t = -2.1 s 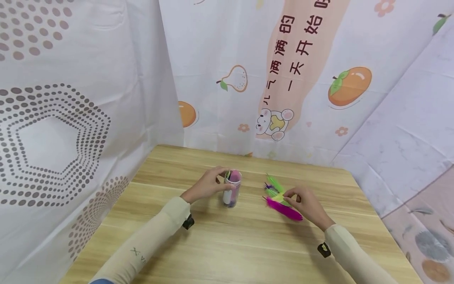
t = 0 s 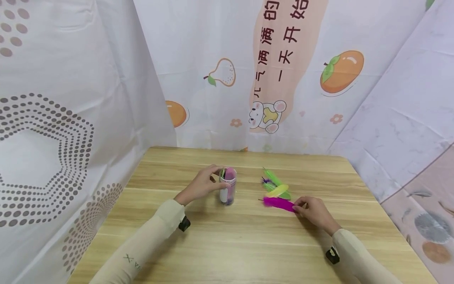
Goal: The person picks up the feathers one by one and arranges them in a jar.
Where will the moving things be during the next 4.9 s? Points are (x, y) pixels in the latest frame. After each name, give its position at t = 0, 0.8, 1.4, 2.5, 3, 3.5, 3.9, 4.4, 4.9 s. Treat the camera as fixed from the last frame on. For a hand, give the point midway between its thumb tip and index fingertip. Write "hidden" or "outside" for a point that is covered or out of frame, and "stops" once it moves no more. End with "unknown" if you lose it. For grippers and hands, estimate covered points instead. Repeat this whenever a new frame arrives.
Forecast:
magenta feather: (279, 204) (280, 193) (279, 189) (275, 176) (270, 170) (266, 165) (259, 161) (252, 163) (243, 166)
right hand: (293, 209) (296, 197) (296, 190) (292, 175) (287, 169) (283, 164) (278, 160) (269, 159) (259, 160)

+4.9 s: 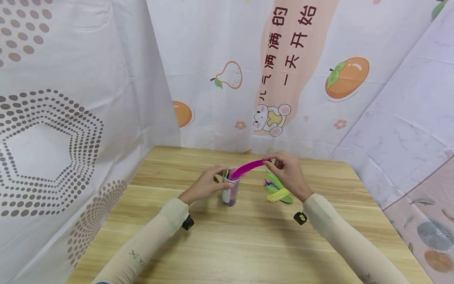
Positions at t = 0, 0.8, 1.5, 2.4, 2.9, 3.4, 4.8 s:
magenta feather: (247, 167) (239, 170) (234, 173) stops
right hand: (263, 162) (253, 164) (242, 168) (229, 174) (228, 173) (247, 171) (287, 187)

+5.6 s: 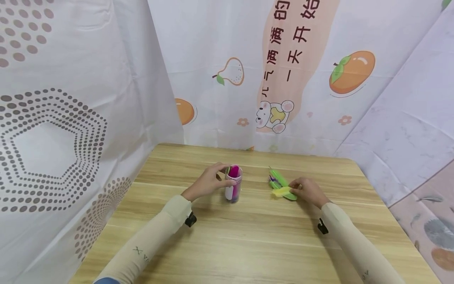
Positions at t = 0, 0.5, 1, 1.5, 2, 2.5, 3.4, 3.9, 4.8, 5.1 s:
yellow feather: (282, 191) (283, 192) (286, 191) (287, 190) (286, 182) (280, 176) (273, 166) (263, 163) (243, 166) (237, 170)
right hand: (290, 191) (292, 192) (297, 189) (297, 186) (297, 179) (293, 173) (286, 163) (276, 159) (256, 161) (248, 165)

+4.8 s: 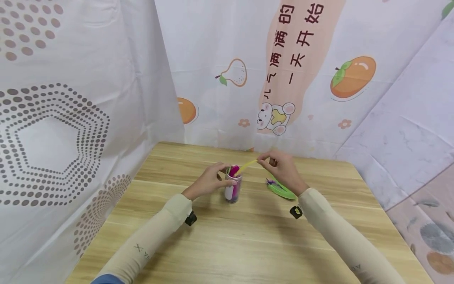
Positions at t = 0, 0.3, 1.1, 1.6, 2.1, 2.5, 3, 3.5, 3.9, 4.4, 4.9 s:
yellow feather: (246, 166) (240, 169) (234, 173) hidden hidden hidden hidden hidden hidden hidden hidden
right hand: (257, 162) (249, 166) (235, 172) (230, 174) (232, 173) (245, 171) (262, 178) (273, 184) (278, 187) (284, 192) (288, 195)

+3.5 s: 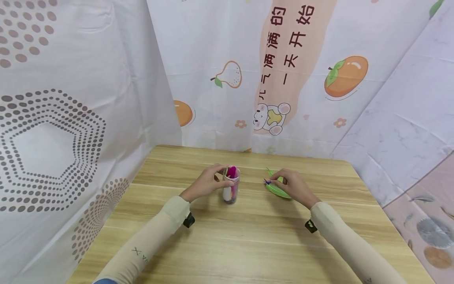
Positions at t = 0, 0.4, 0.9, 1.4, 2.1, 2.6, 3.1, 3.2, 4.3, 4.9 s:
right hand: (271, 183) (276, 186) (282, 191) (286, 194) (286, 198) (287, 200) (287, 196) (288, 193) (286, 190) (285, 189)

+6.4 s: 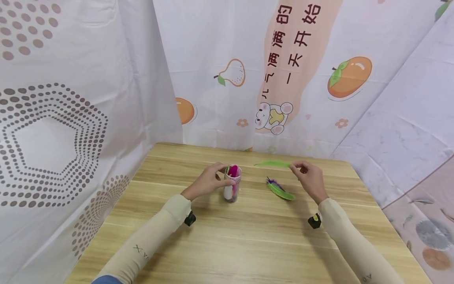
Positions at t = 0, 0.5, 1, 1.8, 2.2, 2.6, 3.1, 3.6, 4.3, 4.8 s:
light green feather: (274, 163) (272, 162) (268, 160) (262, 161) (258, 163) (255, 163) (252, 163) (246, 167) (237, 171) (232, 173)
right hand: (291, 167) (289, 166) (285, 163) (280, 162) (276, 161) (271, 160) (266, 159) (257, 161) (240, 169) (235, 171)

